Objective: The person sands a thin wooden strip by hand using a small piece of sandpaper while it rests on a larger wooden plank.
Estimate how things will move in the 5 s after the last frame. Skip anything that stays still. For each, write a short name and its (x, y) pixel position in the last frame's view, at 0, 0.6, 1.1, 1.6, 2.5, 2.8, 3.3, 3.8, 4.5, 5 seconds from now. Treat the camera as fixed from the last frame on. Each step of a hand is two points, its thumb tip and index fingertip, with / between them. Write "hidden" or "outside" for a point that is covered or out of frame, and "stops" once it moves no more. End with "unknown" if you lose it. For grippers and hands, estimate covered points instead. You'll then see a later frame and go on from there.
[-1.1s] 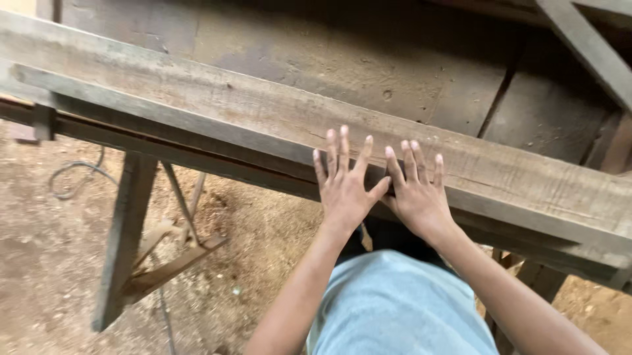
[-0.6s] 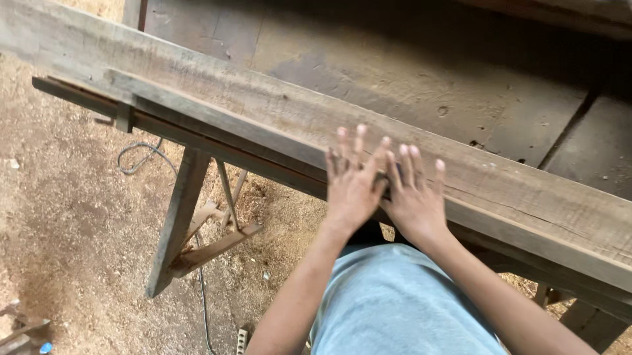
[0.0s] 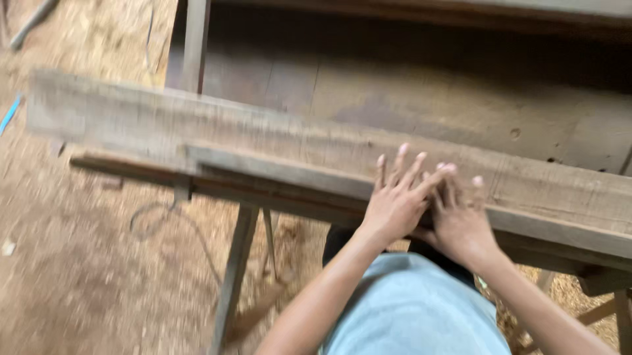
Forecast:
thin wooden strip: (464, 215) (444, 202) (394, 191) (353, 184) (413, 191) (419, 199) (464, 209) (503, 218) (510, 220) (506, 234)
left hand: (418, 197)/(448, 166) (356, 186)/(355, 151) (287, 175)/(267, 135) (199, 154)/(173, 118) (260, 174)/(256, 113) (274, 179)/(287, 120) (331, 191)/(341, 135) (402, 198)/(410, 136) (425, 206)/(447, 149) (493, 225)/(521, 170)
right hand: (412, 231)/(429, 173) (349, 214)/(357, 158) (288, 199)/(277, 143) (213, 173)/(196, 128) (258, 195)/(262, 146) (277, 198)/(285, 150) (324, 211)/(338, 158) (394, 220)/(401, 163) (408, 231)/(441, 174) (471, 249)/(505, 191)

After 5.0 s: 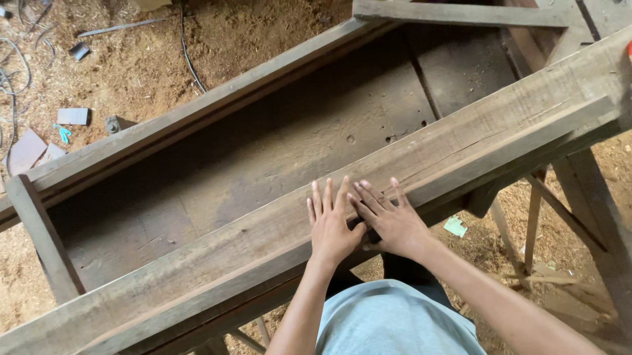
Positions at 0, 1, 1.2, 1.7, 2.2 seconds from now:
thin wooden strip: (375, 227) (398, 209) (394, 213) (394, 207) (399, 202)
left hand: (363, 227)/(345, 178) (410, 204)/(387, 155) (415, 205)/(397, 154) (444, 186)/(421, 137) (478, 168)/(448, 124)
right hand: (366, 253)/(353, 195) (413, 227)/(400, 173) (416, 223)/(405, 167) (446, 205)/(439, 156) (479, 185)/(465, 134)

